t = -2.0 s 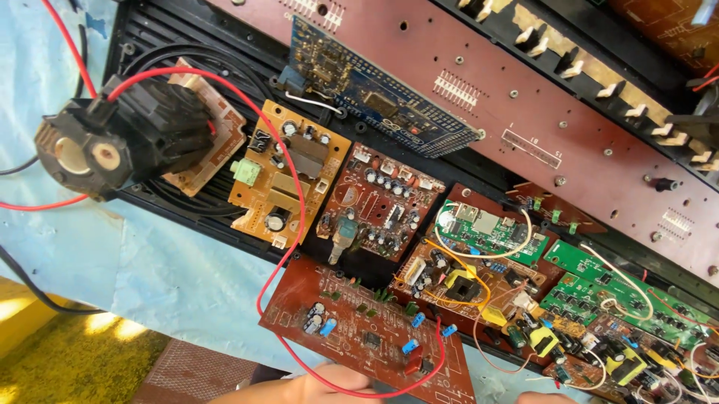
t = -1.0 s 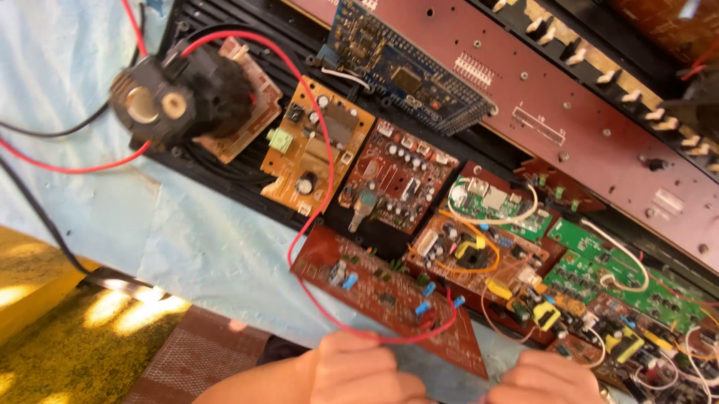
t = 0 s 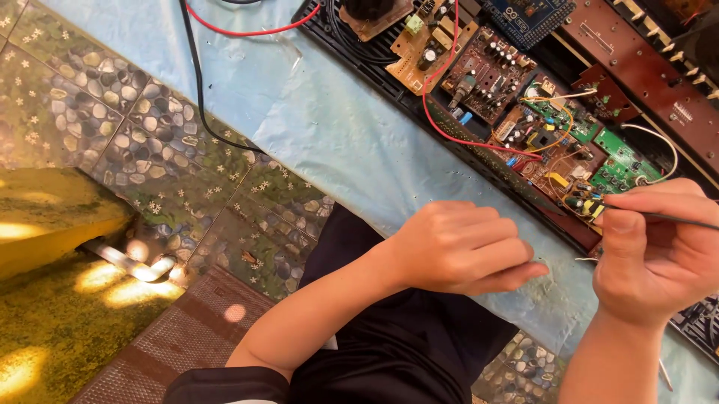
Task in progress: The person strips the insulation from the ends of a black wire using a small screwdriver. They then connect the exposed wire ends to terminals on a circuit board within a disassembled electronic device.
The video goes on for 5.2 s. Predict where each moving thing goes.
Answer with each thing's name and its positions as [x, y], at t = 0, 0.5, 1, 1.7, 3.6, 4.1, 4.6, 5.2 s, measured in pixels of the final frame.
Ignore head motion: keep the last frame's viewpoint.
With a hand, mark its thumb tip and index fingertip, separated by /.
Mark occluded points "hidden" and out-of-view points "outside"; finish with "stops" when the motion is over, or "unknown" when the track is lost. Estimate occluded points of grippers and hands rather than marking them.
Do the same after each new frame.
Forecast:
short black wire: [668, 218] [683, 198] [707, 207] [687, 228] hidden [576, 235] [587, 227] [520, 228]
left hand: [541, 256]/[509, 256] [547, 260]/[498, 258] [548, 254]/[496, 255] [548, 246]/[529, 237] unknown
right hand: [617, 203]/[633, 200] [640, 184]/[647, 185] [661, 187]/[659, 188] [608, 189]/[600, 188] [536, 210]/[544, 209] [531, 233]/[534, 220] [538, 219]/[543, 206] [519, 239]/[529, 232]

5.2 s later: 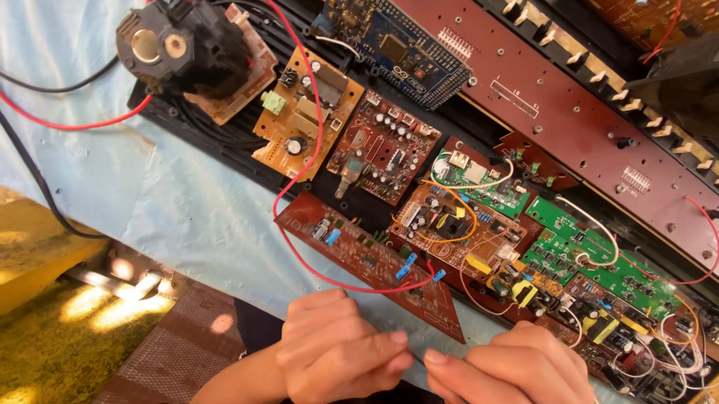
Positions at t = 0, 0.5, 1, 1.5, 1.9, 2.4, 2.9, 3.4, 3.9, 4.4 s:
short black wire: [418, 358] [411, 341] [439, 332] [510, 353] [472, 350] [472, 354] [492, 352] [497, 352] [501, 338] [509, 346]
left hand: [408, 345]/[401, 335] [390, 343]/[397, 326] [403, 353]/[389, 318] [405, 323]/[393, 304] [404, 315]/[393, 309] [408, 314]/[397, 308] [406, 314]/[397, 310] [404, 316]/[395, 310] [404, 317]/[394, 308] [408, 321]/[396, 304]
right hand: [428, 359]/[436, 355] [424, 348]/[424, 352] [442, 341]/[454, 343] [454, 311]/[458, 294] [443, 318]/[442, 302] [445, 325]/[444, 311] [443, 325]/[450, 308] [446, 322]/[446, 312] [446, 317]/[442, 307] [441, 325]/[435, 311]

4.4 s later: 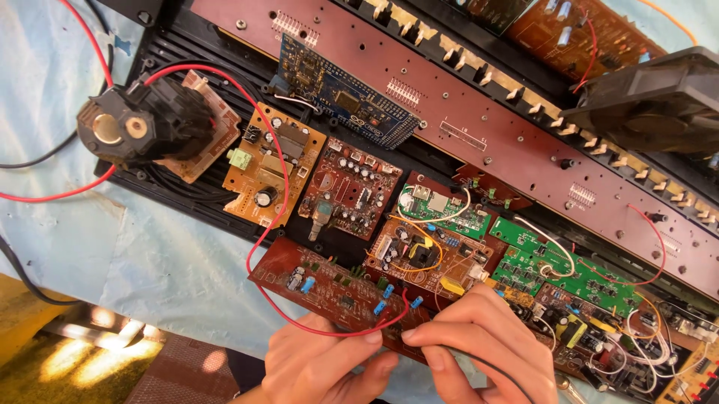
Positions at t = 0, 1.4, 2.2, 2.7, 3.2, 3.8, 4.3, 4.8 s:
short black wire: [485, 364] [490, 371] [496, 363] [498, 358] [499, 353] [484, 378] [479, 400] [508, 400]
left hand: [389, 348]/[374, 334] [412, 348]/[388, 342] [412, 344]/[402, 334] [368, 351]/[392, 334] [374, 343]/[399, 333] [395, 343]/[387, 330] [388, 348]/[388, 329] [391, 341]/[380, 333]
right hand: [420, 350]/[413, 336] [422, 352]/[411, 341] [424, 347]/[417, 335] [421, 345]/[416, 334] [416, 338]/[416, 335] [416, 359]/[416, 347] [425, 364]/[429, 352] [426, 362]/[426, 351]

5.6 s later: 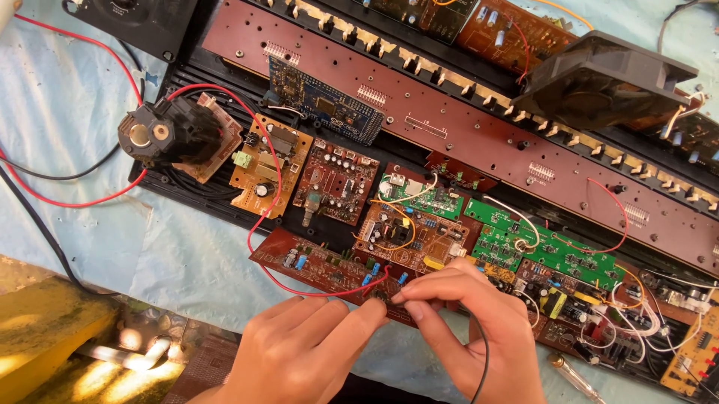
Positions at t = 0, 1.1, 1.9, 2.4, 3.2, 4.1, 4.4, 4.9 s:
short black wire: [484, 340] [488, 352] [486, 365] [498, 378] [499, 368] [497, 370] [497, 371] [464, 359]
left hand: [361, 328]/[378, 302] [390, 317]/[382, 298] [380, 288]/[371, 295] [382, 288]/[377, 289] [387, 297]/[380, 296] [387, 293]/[389, 285] [387, 291]/[378, 300] [384, 300]/[378, 303]
right hand: [410, 311]/[403, 301] [412, 315]/[417, 304] [433, 325]/[418, 307] [445, 336]/[425, 309] [446, 334]/[403, 296] [464, 318]/[413, 287] [449, 325]/[421, 289] [428, 318]/[408, 292]

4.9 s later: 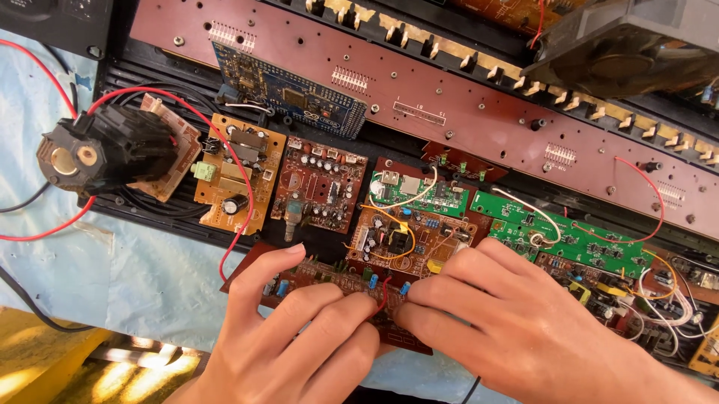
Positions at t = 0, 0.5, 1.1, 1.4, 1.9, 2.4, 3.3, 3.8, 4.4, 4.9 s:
short black wire: [473, 387] [472, 383] [468, 383] [463, 381] [480, 389] [446, 369] [465, 376] [449, 402] [470, 299] [473, 300]
left hand: [376, 324]/[369, 330] [373, 331]/[373, 331] [378, 322]/[379, 312] [380, 320]/[382, 308] [361, 291]/[379, 301] [371, 316]/[370, 310] [364, 305]/[355, 302] [357, 313]/[351, 304] [358, 331]/[347, 311] [350, 300]/[364, 309]
right hand: [428, 339]/[404, 311] [421, 343]/[393, 315] [422, 341]/[390, 311] [414, 327]/[390, 305] [426, 341]/[425, 335] [413, 327]/[407, 318] [401, 338]/[405, 333] [425, 357]/[427, 348] [455, 327]/[503, 313] [460, 321]/[454, 308]

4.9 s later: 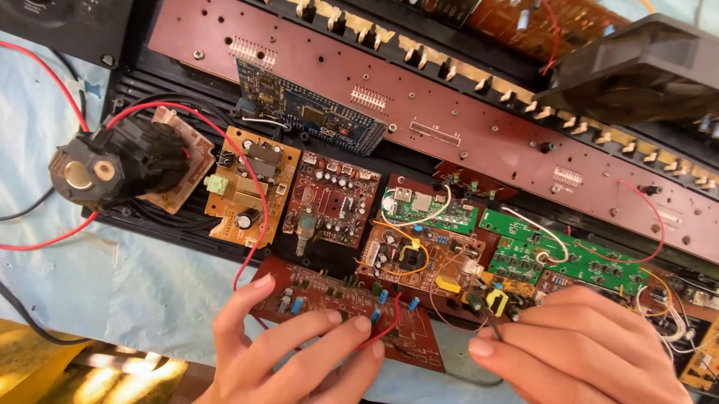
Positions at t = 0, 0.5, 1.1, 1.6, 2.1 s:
short black wire: [498, 337] [450, 350] [489, 377] [501, 396] [483, 403]
right hand: [483, 358]/[479, 345] [430, 347]/[462, 347] [479, 329]/[479, 343] [488, 381]/[501, 362] [465, 389]/[474, 369]

